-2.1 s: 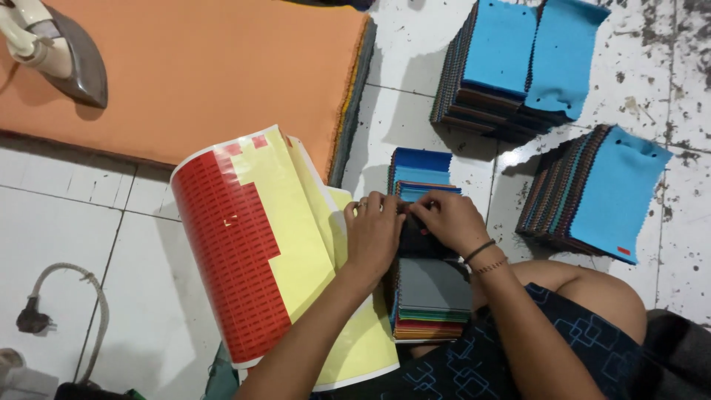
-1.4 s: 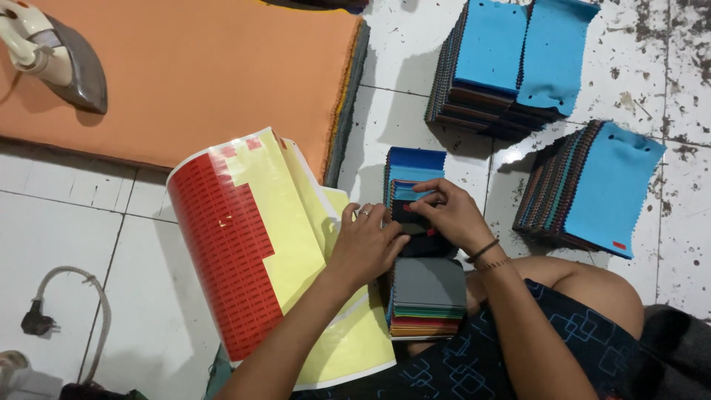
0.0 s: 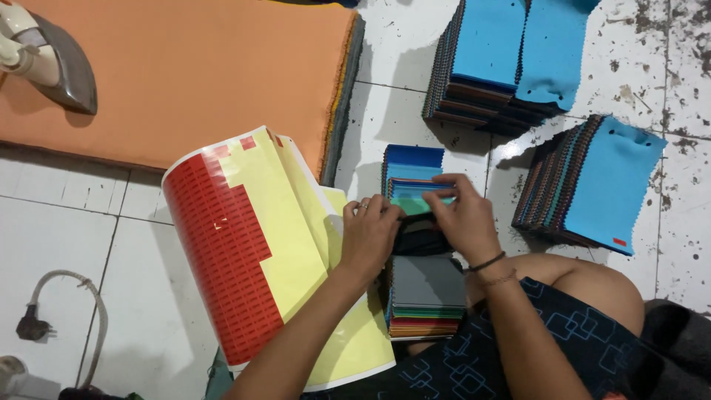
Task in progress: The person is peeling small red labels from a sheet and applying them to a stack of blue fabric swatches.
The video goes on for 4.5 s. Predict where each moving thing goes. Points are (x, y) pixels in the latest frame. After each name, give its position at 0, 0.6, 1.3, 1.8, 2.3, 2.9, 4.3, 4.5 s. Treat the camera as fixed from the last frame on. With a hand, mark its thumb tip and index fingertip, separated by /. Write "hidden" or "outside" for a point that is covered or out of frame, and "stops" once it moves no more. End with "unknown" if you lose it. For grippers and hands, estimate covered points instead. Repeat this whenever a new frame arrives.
blue-topped fabric swatch bundle: (425, 269) (427, 268) (427, 270) (429, 276) (432, 272) (440, 304) (434, 298) (429, 286)
left hand: (398, 223)/(399, 217) (403, 224)/(394, 224) (403, 222)/(400, 199) (406, 211)/(401, 204) (424, 234)/(420, 217) (439, 270)/(448, 263) (424, 240)/(442, 258) (413, 234)/(435, 243)
right hand: (426, 196)/(436, 182) (412, 203)/(408, 179) (426, 221)/(428, 201) (437, 233)/(424, 201) (438, 239)/(431, 196) (429, 352)/(421, 319) (413, 337)/(412, 296) (440, 297)/(419, 249)

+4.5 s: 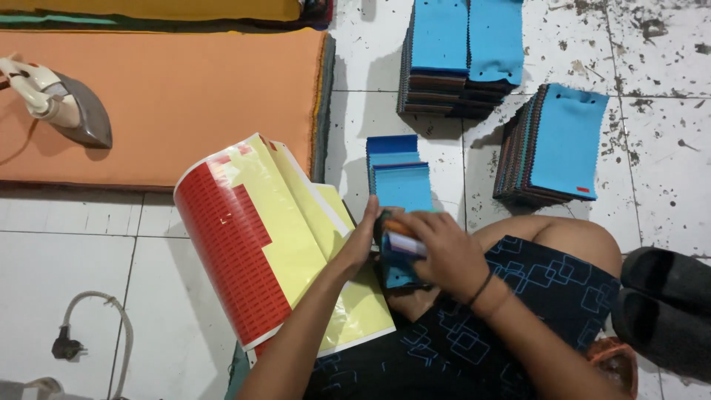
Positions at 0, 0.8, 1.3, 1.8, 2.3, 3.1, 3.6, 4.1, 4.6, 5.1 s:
blue-topped fabric swatch bundle: (404, 244) (414, 227) (414, 230) (414, 232) (430, 242) (493, 195) (609, 150) (597, 146) (594, 145) (589, 142)
left hand: (377, 192)/(406, 208) (412, 185)/(379, 188) (397, 164)/(381, 179) (418, 161)/(388, 162) (441, 198)/(393, 161) (414, 164)/(469, 174) (630, 73)/(602, 70) (616, 83)/(610, 57) (604, 70)/(600, 63) (595, 122)/(550, 132)
right hand: (420, 257)/(393, 215) (419, 189)/(439, 154) (427, 179)/(436, 159) (428, 192)/(427, 154) (433, 230)/(402, 189) (563, 185)/(562, 160) (655, 165)/(626, 166) (626, 163)/(598, 172) (615, 170)/(615, 185) (626, 160)/(623, 163)

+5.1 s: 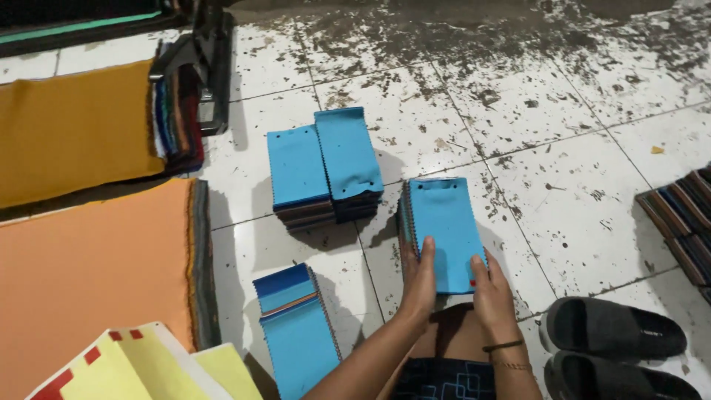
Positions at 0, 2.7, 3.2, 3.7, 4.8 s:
blue-topped fabric swatch bundle: (447, 236) (432, 250) stops
sheet half full of red labels: (111, 369) (111, 369) (111, 369) outside outside
right hand: (477, 256)/(484, 247) (302, 330)/(307, 306) (265, 391)/(259, 367) outside outside

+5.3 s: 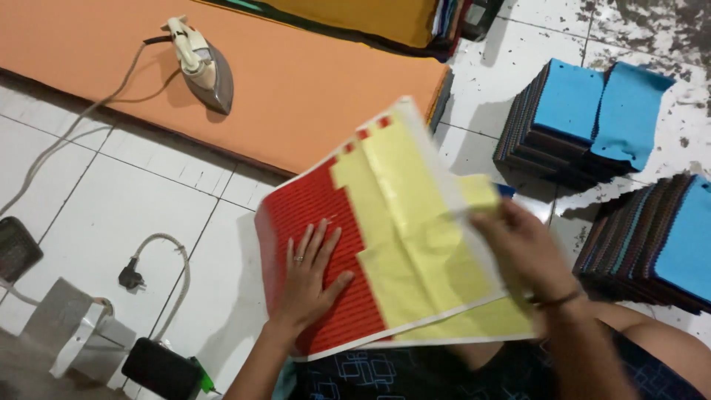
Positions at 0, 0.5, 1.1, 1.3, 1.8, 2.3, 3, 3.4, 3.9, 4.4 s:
sheet half full of red labels: (355, 239) (364, 255) (272, 278) (278, 253) hidden hidden hidden hidden hidden hidden
yellow sheet with strip of red labels: (472, 300) (574, 106) (379, 249) (387, 238) (364, 224) (365, 217) (365, 212) (351, 227) (333, 217) (333, 217)
left hand: (353, 274)/(340, 229) (355, 279)/(344, 233) (297, 310)/(267, 263) (357, 361)/(350, 293) (350, 324)/(343, 279) (351, 321)/(348, 282) (352, 317)/(352, 279) (355, 289)/(354, 255) (531, 110)/(507, 125) (614, 49)/(579, 57)
right hand: (460, 216)/(477, 235) (672, 100)/(653, 93) (406, 237)/(406, 217) (420, 224)/(422, 207) (371, 328)/(361, 305) (352, 320)/(341, 301) (351, 319)/(345, 300) (479, 225)/(478, 211) (599, 141)/(588, 159) (607, 125)/(590, 148)

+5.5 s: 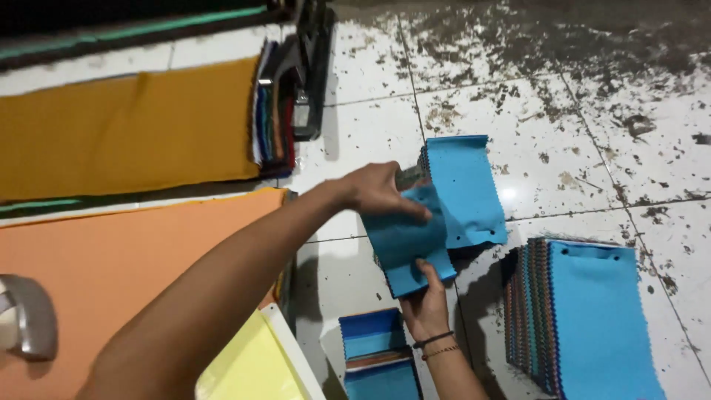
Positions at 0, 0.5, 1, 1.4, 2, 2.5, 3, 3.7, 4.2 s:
blue-topped fabric swatch bundle: (409, 241) (484, 397) outside outside outside outside outside outside outside
yellow sheet with strip of red labels: (256, 364) (256, 364) (256, 364) (256, 364) (256, 364) (256, 364) outside outside outside
left hand: (428, 214)/(408, 185) outside/(500, 349) outside outside outside outside outside outside outside
right hand: (417, 260)/(415, 250) outside/(479, 332) outside outside/(373, 384) (354, 396)/(336, 369) (348, 397)/(338, 374) outside outside outside

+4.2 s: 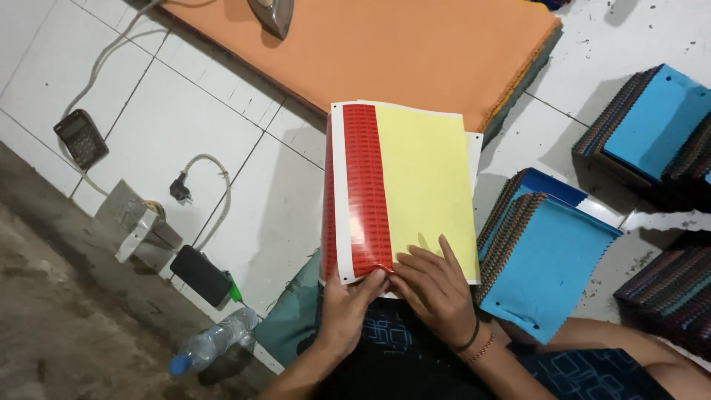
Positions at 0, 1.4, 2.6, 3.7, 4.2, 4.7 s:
sheet half full of red labels: (329, 211) (334, 214) (340, 225) hidden hidden hidden
yellow sheet with strip of red labels: (403, 194) (407, 196) (402, 198) (414, 180) stops
small red label: hidden hidden hidden (579, 209) (571, 207) (563, 205)
left hand: (383, 273)/(370, 247) (388, 265)/(383, 246) (394, 255)/(393, 243) (578, 199)/(589, 194) (575, 186)/(571, 186) (567, 202)/(575, 188)
right hand: (390, 283)/(396, 265) (414, 277)/(431, 254) (408, 280)/(410, 261) (591, 207)/(582, 212) (587, 205)/(580, 210) (575, 210)/(578, 214)

